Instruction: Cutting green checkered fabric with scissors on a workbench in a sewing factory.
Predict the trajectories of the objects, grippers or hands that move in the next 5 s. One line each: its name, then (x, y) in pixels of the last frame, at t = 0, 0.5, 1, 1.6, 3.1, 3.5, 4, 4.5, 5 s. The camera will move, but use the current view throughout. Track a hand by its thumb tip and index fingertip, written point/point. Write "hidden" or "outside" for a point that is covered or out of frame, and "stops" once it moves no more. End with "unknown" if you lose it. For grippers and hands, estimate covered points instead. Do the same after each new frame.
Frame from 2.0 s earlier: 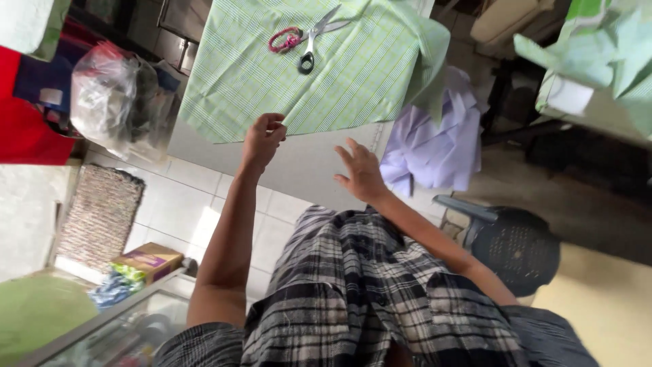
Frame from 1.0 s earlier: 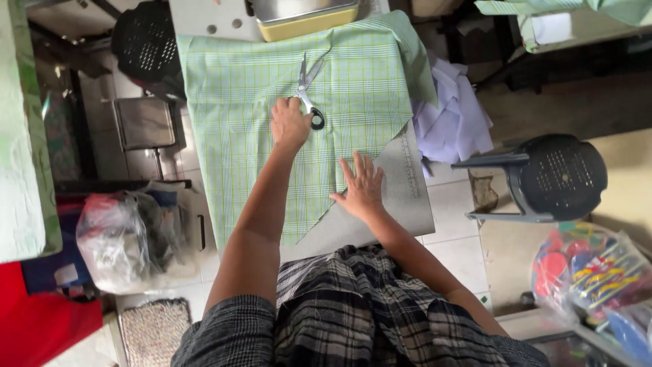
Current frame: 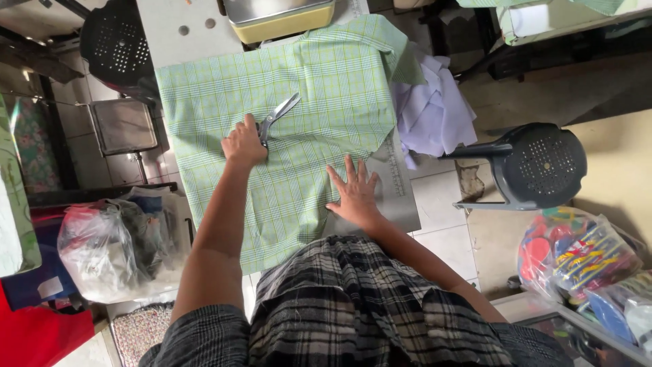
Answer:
scissors with pink and black handles: (268, 122) (266, 157) (268, 156) (253, 170) (298, 245) (303, 242) (306, 241) (306, 241) (309, 236)
green checkered fabric: (277, 127) (275, 125) (256, 132) (260, 151) (254, 184) (254, 182) (255, 179) stops
left hand: (256, 149)/(252, 127) (265, 187)/(259, 162) (269, 179)/(263, 166) (264, 197)/(256, 173) (304, 279)/(302, 255) (311, 271)/(308, 248) (313, 269)/(309, 248) (313, 266)/(308, 247) (314, 263)/(309, 242)
right hand: (329, 206)/(330, 166) (335, 166)/(331, 132) (339, 196)/(357, 182) (316, 185)/(325, 186) (319, 206)/(329, 201) (318, 210)/(327, 204) (322, 216)/(328, 210) (317, 229)/(323, 220) (313, 237)/(321, 226)

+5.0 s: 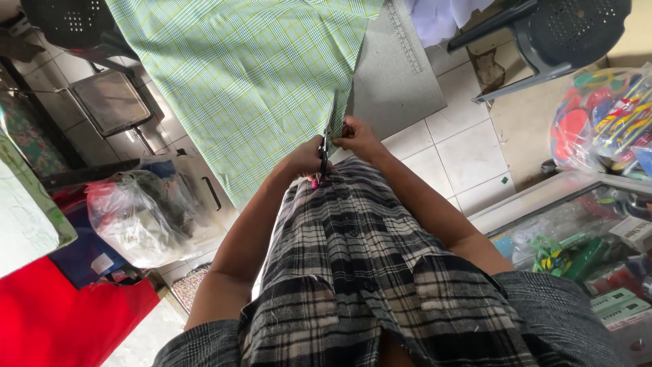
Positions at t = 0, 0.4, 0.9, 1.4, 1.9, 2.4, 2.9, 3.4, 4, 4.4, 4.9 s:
scissors with pink and black handles: (325, 143) (327, 137) (331, 130) (334, 123) (338, 117) (344, 111) (348, 103) (353, 89) (357, 78) (363, 63) (366, 56)
green checkered fabric: (250, 80) (248, 77) (249, 76) (252, 72) (258, 65) (263, 61) (262, 57) (262, 50) (259, 47) (258, 43) (258, 41)
left hand: (337, 170)/(327, 152) (335, 165)/(331, 148) (336, 160)/(333, 143) (336, 155)/(334, 137) (337, 151)/(339, 131) (343, 147)/(343, 129) (349, 136)/(348, 118) (356, 123)/(354, 106) (361, 111)/(357, 94) (366, 100)/(363, 84) (373, 90)/(366, 76)
right hand: (329, 143)/(335, 129) (334, 150)/(338, 140) (335, 161)/(340, 145) (340, 174)/(346, 162) (346, 177)/(355, 172) (350, 182)/(359, 178) (349, 183)/(358, 179) (352, 184)/(361, 182) (352, 187)/(360, 184) stops

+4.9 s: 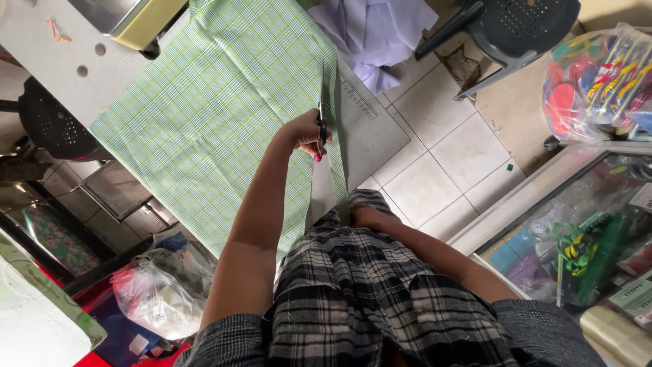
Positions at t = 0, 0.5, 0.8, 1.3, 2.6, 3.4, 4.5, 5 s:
scissors with pink and black handles: (321, 112) (319, 105) (319, 100) (309, 119) (297, 160) (299, 143) (306, 118) (307, 103)
left hand: (335, 142)/(327, 127) (331, 136)/(325, 119) (331, 129)/(325, 112) (314, 149)/(314, 131) (303, 192)/(302, 169) (308, 175)/(307, 152) (316, 149)/(315, 124) (322, 135)/(315, 109)
right hand: (347, 229)/(352, 219) (348, 229)/(353, 222) (348, 230)/(352, 223) (362, 210)/(364, 200) (307, 106)/(317, 102) (309, 104)/(310, 84) (314, 75)/(310, 55) (312, 76)/(307, 48)

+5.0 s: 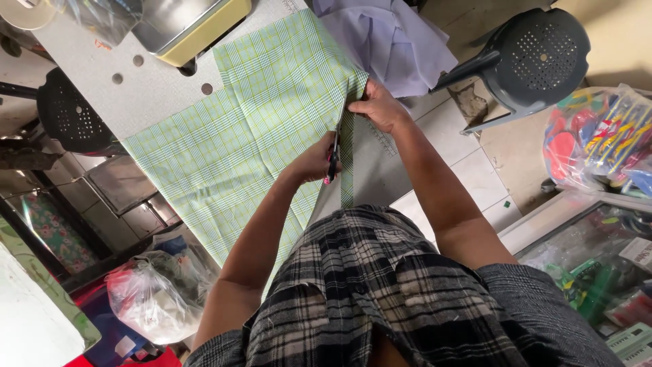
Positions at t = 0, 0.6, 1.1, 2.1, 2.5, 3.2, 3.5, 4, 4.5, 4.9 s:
scissors with pink and black handles: (337, 139) (337, 136) (340, 127) (349, 122) (346, 119) (349, 122) (349, 118) (348, 116) (344, 117) (348, 121)
left hand: (349, 170)/(343, 144) (342, 170)/(343, 146) (343, 161)/(344, 132) (348, 159)/(353, 136) (347, 154)/(351, 132) (345, 160)/(350, 138) (351, 155)/(353, 129) (349, 153)/(352, 128) (345, 158)/(349, 130) (348, 159)/(351, 133)
right hand: (345, 113)/(344, 87) (356, 79)/(360, 69) (354, 83)/(347, 60) (369, 69)/(376, 58) (363, 75)/(359, 59) (371, 61)/(369, 50) (369, 71)/(364, 52) (362, 78)/(358, 60) (349, 83)/(369, 70) (370, 74)/(366, 53)

